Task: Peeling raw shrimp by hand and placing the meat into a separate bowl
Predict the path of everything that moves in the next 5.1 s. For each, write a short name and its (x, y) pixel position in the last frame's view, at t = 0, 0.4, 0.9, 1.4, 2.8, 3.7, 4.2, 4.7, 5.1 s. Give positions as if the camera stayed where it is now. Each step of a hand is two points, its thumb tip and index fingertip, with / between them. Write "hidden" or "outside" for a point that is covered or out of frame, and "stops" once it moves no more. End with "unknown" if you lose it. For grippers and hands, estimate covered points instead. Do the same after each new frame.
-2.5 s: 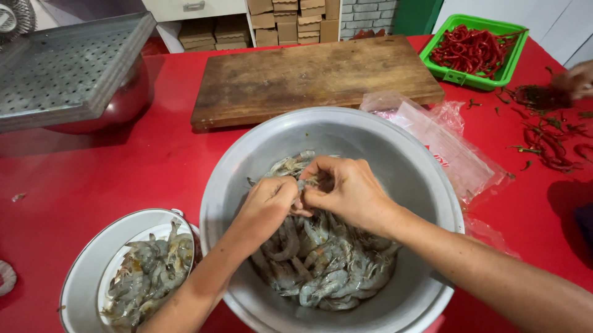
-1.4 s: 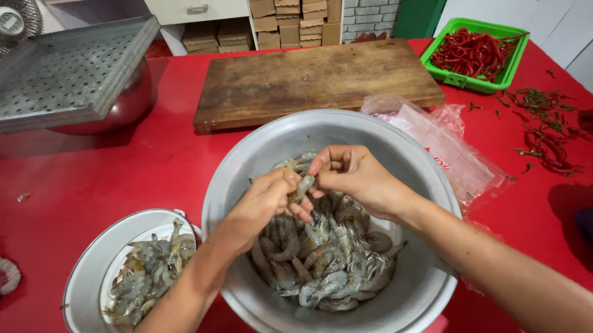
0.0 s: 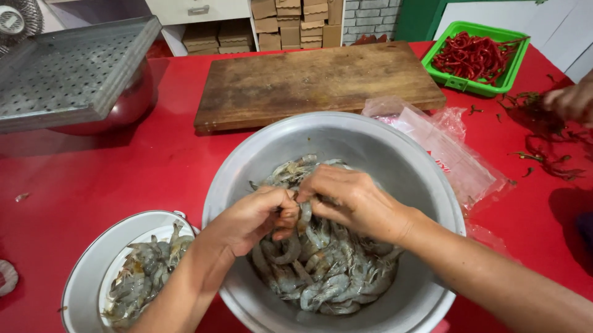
grey raw shrimp: (304, 209) (302, 209) (306, 199) (308, 199) (300, 177) (276, 176) (123, 241) (145, 253) (174, 268)
left hand: (296, 206)/(282, 216) (297, 204)/(284, 214) (296, 198)/(297, 213) (295, 184)/(296, 205) (287, 179)/(297, 192) (255, 181)/(264, 190) (100, 239)/(122, 253) unknown
right hand: (306, 196)/(304, 203) (307, 197)/(303, 200) (306, 182)/(307, 186) (305, 182)/(304, 189) (298, 183)/(299, 175) (315, 169)/(313, 182) (477, 186)/(457, 189) (449, 187)/(442, 179) (447, 210)/(441, 181)

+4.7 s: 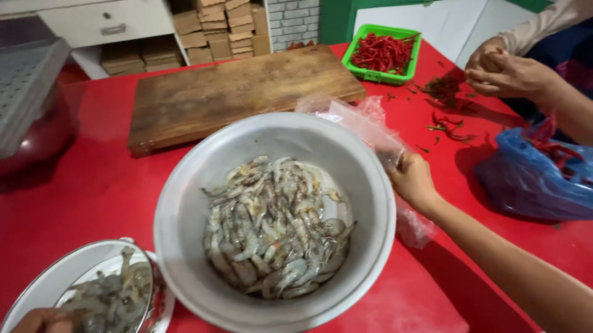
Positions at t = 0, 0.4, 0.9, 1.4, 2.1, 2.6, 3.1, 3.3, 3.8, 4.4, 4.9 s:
grey raw shrimp: (91, 294) (127, 298) stops
grey raw shrimp: (332, 228) (332, 228) (332, 228) (332, 228) (322, 232) (267, 209) (248, 209) (247, 210) (251, 205) (248, 200) (256, 205)
right hand: (379, 164)/(373, 158) (381, 184)/(371, 160) (402, 191)/(399, 180) (426, 174)/(404, 160) (335, 250)/(339, 236) (270, 212)/(259, 211) (259, 218)/(256, 201) (252, 220)/(266, 205) (269, 199)/(265, 202) (268, 202)/(254, 198) (273, 203)/(276, 204)

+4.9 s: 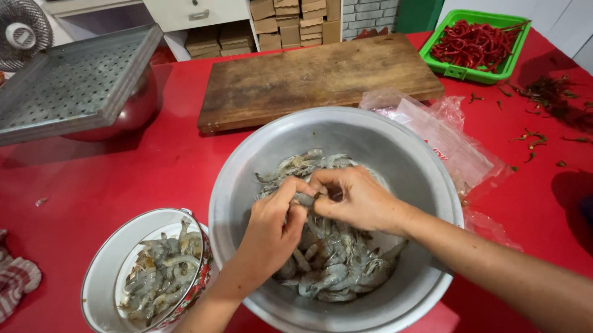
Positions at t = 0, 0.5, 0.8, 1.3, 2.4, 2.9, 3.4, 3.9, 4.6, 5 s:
grey raw shrimp: (304, 199) (291, 193) (290, 207) (288, 209) (288, 207) (285, 204) (291, 201) (280, 202) (290, 211) (282, 210)
shrimp head with antennae: hidden (315, 191) (315, 197) (315, 199) (316, 200) (315, 200) (315, 199) (325, 172) (400, 159) (452, 151)
left hand: (291, 208)/(308, 197) (283, 198)/(296, 190) (303, 212)/(299, 196) (305, 214)/(300, 208) (305, 212)/(304, 203) (305, 212)/(303, 204) (307, 208)/(306, 203) (294, 209)/(291, 201) (292, 219)/(295, 204) (285, 210)/(291, 201)
right hand: (321, 200)/(324, 201) (309, 203)/(306, 195) (310, 210)/(311, 198) (314, 207)/(314, 201) (315, 209)/(316, 200) (314, 216)/(309, 203) (317, 200)/(312, 189) (323, 166)/(314, 162) (312, 207)/(308, 205) (448, 133)/(439, 132)

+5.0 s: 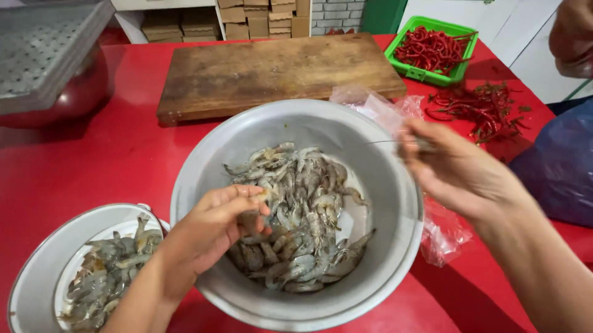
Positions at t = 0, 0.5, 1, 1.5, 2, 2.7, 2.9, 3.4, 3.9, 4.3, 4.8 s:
grey raw shrimp: (254, 203) (262, 191) (273, 197) (277, 198) (265, 198) (262, 196) (263, 197) (268, 199) stops
shrimp head with antennae: (419, 144) (431, 178) (428, 177) hidden hidden hidden hidden hidden hidden hidden hidden
left hand: (257, 204)/(263, 194) (256, 197)/(266, 200) (267, 207)/(275, 215) (270, 205)/(273, 215) (262, 208)/(264, 222) (262, 206)/(257, 217) (263, 208)/(262, 217) (265, 205)/(278, 215) (266, 202)/(274, 223) (267, 200)/(272, 216) (265, 200)/(274, 211)
right hand: (416, 127)/(408, 126) (435, 185)/(433, 177) (425, 174)/(423, 166) (471, 159)/(474, 153) (277, 206)/(281, 197) (272, 210)/(276, 202) (268, 213)/(276, 202) (283, 195)/(274, 194) (275, 205)/(272, 194) (276, 208)/(273, 190) (283, 196)/(272, 193)

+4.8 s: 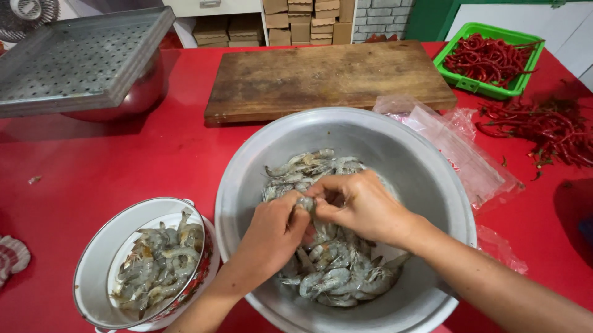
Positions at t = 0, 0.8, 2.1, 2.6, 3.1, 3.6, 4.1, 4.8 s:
grey raw shrimp: (305, 203) (304, 190) (307, 190) (302, 194) (301, 195) (299, 196) (296, 196) (303, 201)
left hand: (302, 208)/(310, 221) (311, 196)/(296, 202) (304, 194)/(298, 206) (300, 197)/(290, 214) (300, 195)/(287, 217) (292, 200)/(290, 212) (292, 194)/(288, 209) (300, 208)/(294, 220)
right hand: (320, 206)/(308, 202) (310, 195)/(311, 184) (310, 198)/(314, 188) (306, 192)/(316, 195) (302, 196)/(303, 180) (305, 195)/(318, 195) (325, 178)/(316, 187) (311, 202)/(309, 199)

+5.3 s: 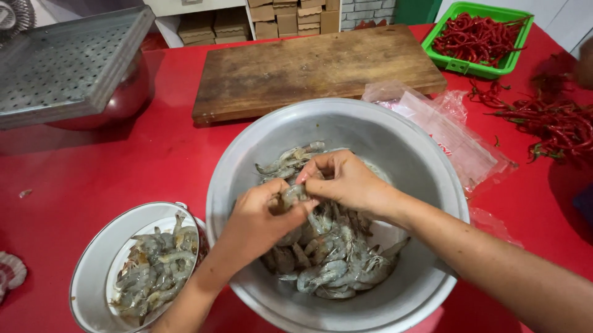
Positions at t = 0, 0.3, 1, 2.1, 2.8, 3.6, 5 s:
grey raw shrimp: (294, 194) (291, 196) (290, 199) (294, 197) (291, 199) (280, 218) (300, 218)
left hand: (303, 208)/(293, 214) (307, 203)/(294, 201) (301, 213)/(305, 216) (285, 195)/(286, 212) (279, 196)/(283, 209) (285, 208)/(278, 226) (296, 220)/(285, 236)
right hand: (303, 188)/(298, 187) (299, 190)/(296, 185) (303, 197)/(298, 194) (300, 190)/(296, 187) (299, 184)/(300, 185) (296, 203)/(287, 201) (303, 212)/(312, 216)

